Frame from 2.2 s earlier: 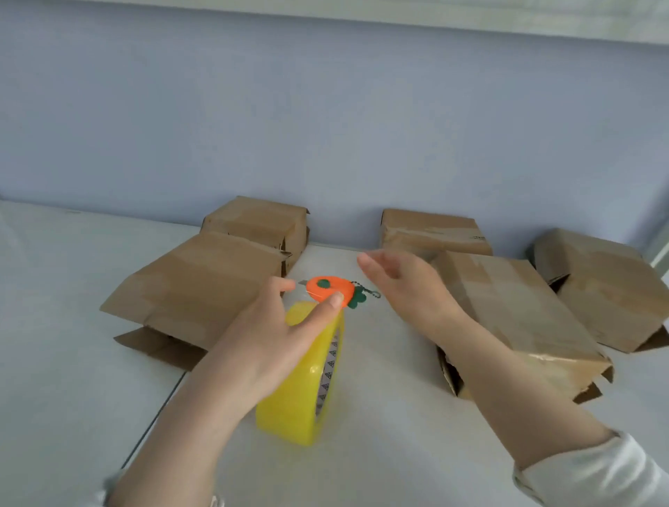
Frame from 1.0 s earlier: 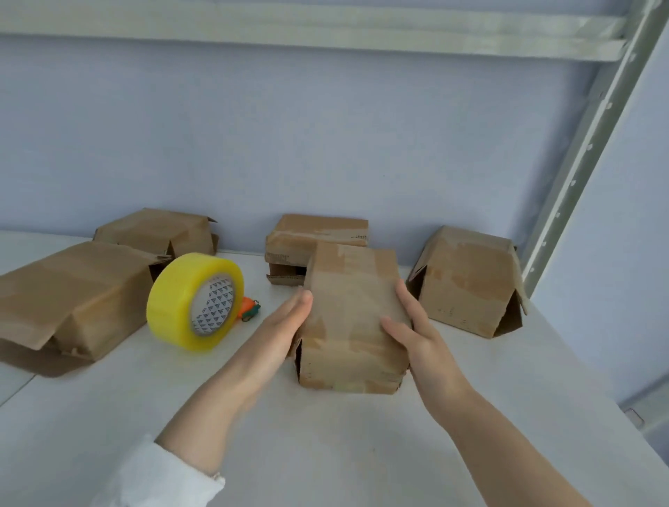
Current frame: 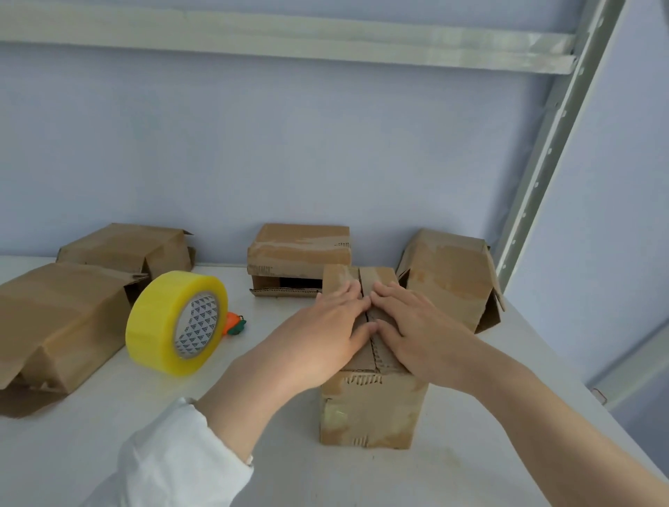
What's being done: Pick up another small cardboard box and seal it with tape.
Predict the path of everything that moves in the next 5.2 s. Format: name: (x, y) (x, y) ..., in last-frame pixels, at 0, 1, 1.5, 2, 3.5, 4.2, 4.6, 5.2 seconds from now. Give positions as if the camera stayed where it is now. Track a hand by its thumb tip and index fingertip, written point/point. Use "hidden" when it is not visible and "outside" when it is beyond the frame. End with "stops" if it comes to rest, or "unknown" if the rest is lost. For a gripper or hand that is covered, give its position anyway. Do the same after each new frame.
yellow tape roll: (177, 323) (177, 323) (138, 352) (47, 412) (290, 393) (337, 428) (374, 255) (360, 249)
orange carrot-shaped cutter: (233, 323) (233, 323) (233, 323) (220, 302) (496, 305) (463, 375) (444, 413) (444, 413)
left hand: (378, 316)/(376, 281) (320, 285)/(320, 254) (141, 333)/(132, 319) (66, 336)/(88, 315) (282, 241)/(267, 276) (304, 220)/(295, 254) (359, 137)/(340, 136) (356, 239)/(354, 238)
right hand: (372, 313)/(364, 280) (383, 274)/(378, 243) (211, 243)/(221, 225) (139, 306)/(152, 306) (497, 298)/(507, 294) (406, 482)/(362, 370) (359, 261)/(345, 255) (370, 255)/(372, 246)

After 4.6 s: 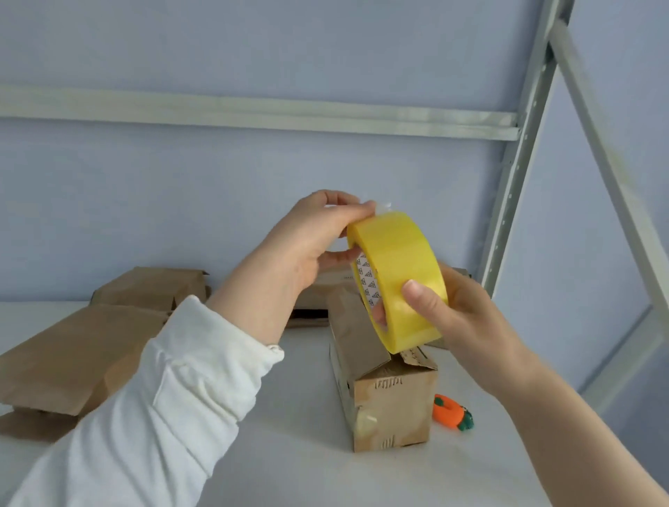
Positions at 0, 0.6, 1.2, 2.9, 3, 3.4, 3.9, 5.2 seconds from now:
small cardboard box with torn white label: (382, 376) (381, 376) (387, 382) (371, 366) (377, 369) (380, 366) (358, 347) (361, 318)
yellow tape roll: (397, 282) (379, 281) (380, 280) hidden (432, 439) (430, 459) (415, 317) (375, 223)
left hand: (376, 202)/(363, 202) (363, 273)/(362, 272) (365, 292)/(362, 297) (371, 288)/(357, 302) (372, 289)/(356, 304) (386, 316)/(394, 301) (369, 298)/(384, 296) (393, 310)/(350, 214)
right hand: (398, 284)/(378, 283) (387, 284)/(384, 277) (387, 242)/(382, 271) unknown

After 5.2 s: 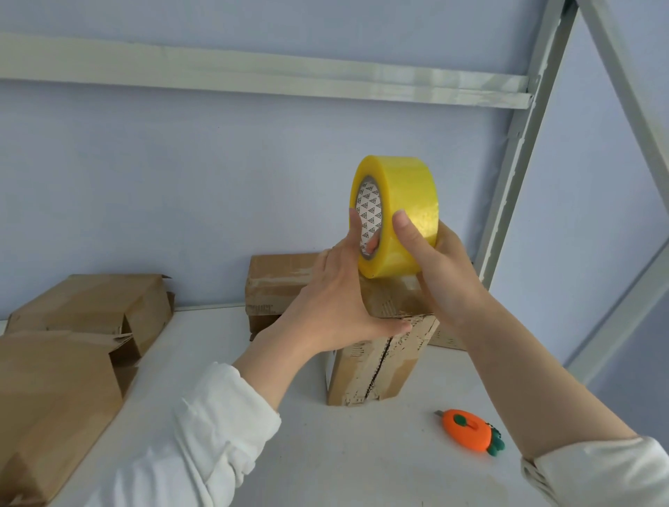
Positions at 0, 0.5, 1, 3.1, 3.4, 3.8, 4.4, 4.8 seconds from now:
small cardboard box with torn white label: (376, 340) (359, 337) (373, 316) (371, 393) (379, 394) (357, 355) (362, 355) (357, 351)
yellow tape roll: (394, 216) (442, 311) (429, 402) outside outside (421, 480) outside outside
left hand: (414, 325)/(353, 204) (395, 309)/(365, 242) (372, 327)/(366, 241) (331, 309)/(344, 320) (329, 305)/(327, 299) (385, 350)/(371, 315) (365, 335)/(310, 297) (381, 413)/(387, 430)
right hand: (386, 205)/(372, 230) (447, 216)/(426, 294) (436, 354)/(406, 368) outside outside (398, 463)/(382, 453) (394, 452)/(376, 498) (469, 402)/(459, 430)

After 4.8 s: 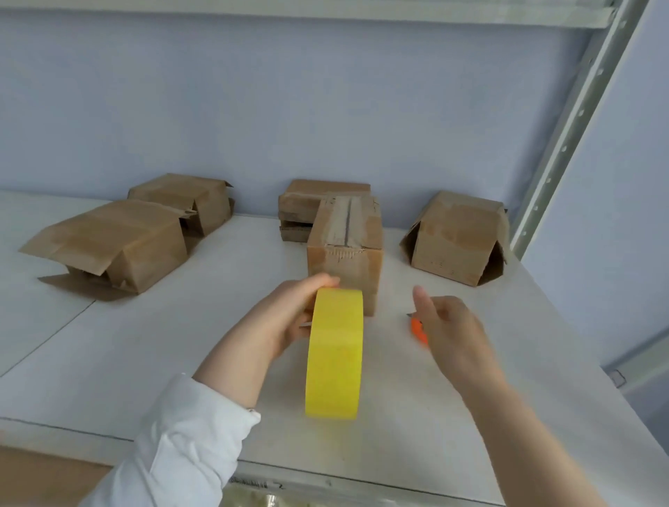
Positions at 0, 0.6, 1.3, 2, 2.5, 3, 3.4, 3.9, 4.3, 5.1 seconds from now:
small cardboard box with torn white label: (346, 251) (346, 251) (346, 251) (346, 251) (346, 251) (346, 251) (346, 251) (346, 251) (346, 251) (357, 263)
yellow tape roll: (334, 353) (345, 359) (348, 355) (347, 356) (338, 379) (228, 318) (202, 293) (196, 291) (206, 281) (211, 254)
orange carrot-shaped cutter: (419, 328) (366, 250) (351, 255) (386, 254) (371, 231) (237, 217) (220, 214) (230, 232) (246, 254) (246, 254)
left hand: (342, 281)/(347, 297) (339, 269)/(345, 282) (335, 271)/(345, 283) (337, 269)/(343, 286) (326, 268)/(342, 284) (215, 225)/(230, 239) (210, 231)/(203, 228) (191, 232)/(176, 215) (222, 218)/(218, 227) (313, 219)/(303, 200)
right hand: (412, 285)/(407, 313) (358, 254)/(349, 238) (342, 259)/(335, 250) (375, 260)/(367, 251) (358, 225)/(354, 214) (210, 202)/(216, 201) (200, 203)/(201, 190) (206, 207)/(204, 223) (303, 185)/(298, 183) (381, 259)/(368, 226)

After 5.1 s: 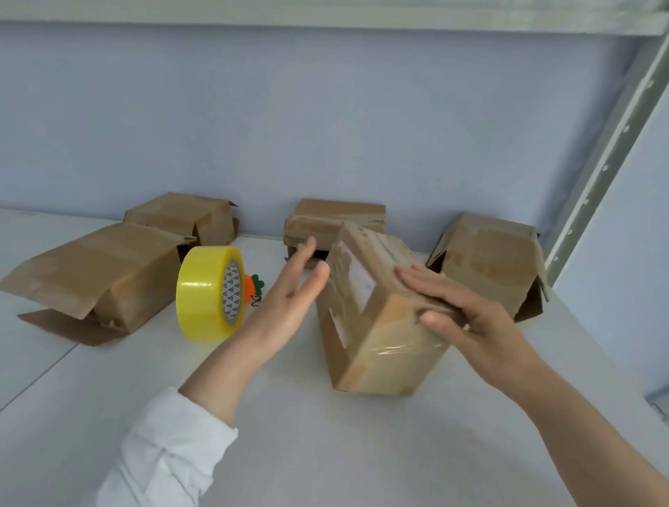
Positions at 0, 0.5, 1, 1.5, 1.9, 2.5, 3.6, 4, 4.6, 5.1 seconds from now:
small cardboard box with torn white label: (382, 312) (397, 375) (395, 380) (392, 378) (389, 385) (394, 379) (388, 365) (387, 364) (387, 359) (386, 366)
left hand: (331, 262)/(316, 232) (313, 323)/(316, 317) (305, 305)/(342, 312) (318, 285)/(309, 259) (386, 308)/(384, 280) (321, 252)/(290, 235) (389, 286)/(388, 270) (389, 289)/(389, 268) (303, 282)/(343, 307) (281, 286)/(330, 297)
right hand: (413, 313)/(395, 268) (474, 347)/(443, 341) (502, 329)/(444, 325) (495, 300)/(467, 299) (401, 315)/(412, 274) (457, 281)/(484, 276) (392, 293)/(403, 258) (388, 298)/(402, 259) (480, 318)/(434, 326) (484, 357)/(479, 270)

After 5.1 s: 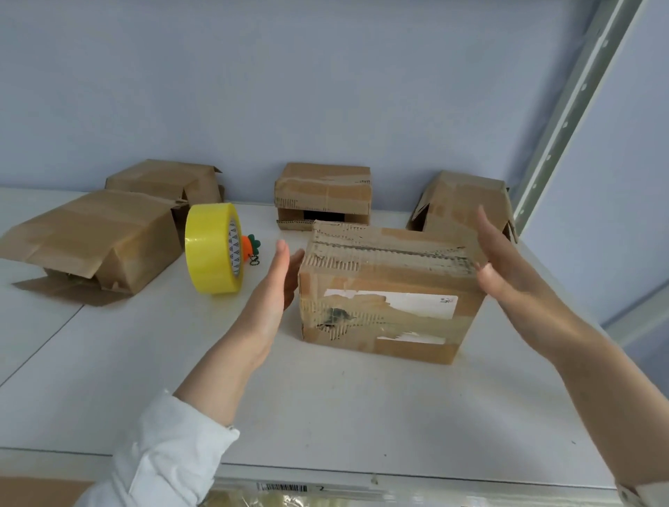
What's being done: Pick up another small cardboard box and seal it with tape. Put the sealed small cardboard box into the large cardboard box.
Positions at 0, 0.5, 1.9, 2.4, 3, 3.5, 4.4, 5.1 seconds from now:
small cardboard box with torn white label: (389, 293) (409, 276) hidden hidden outside outside outside outside
left hand: (293, 229)/(332, 243) (310, 241)/(316, 229) unknown
right hand: (474, 268)/(465, 207) (478, 278)/(468, 235) unknown

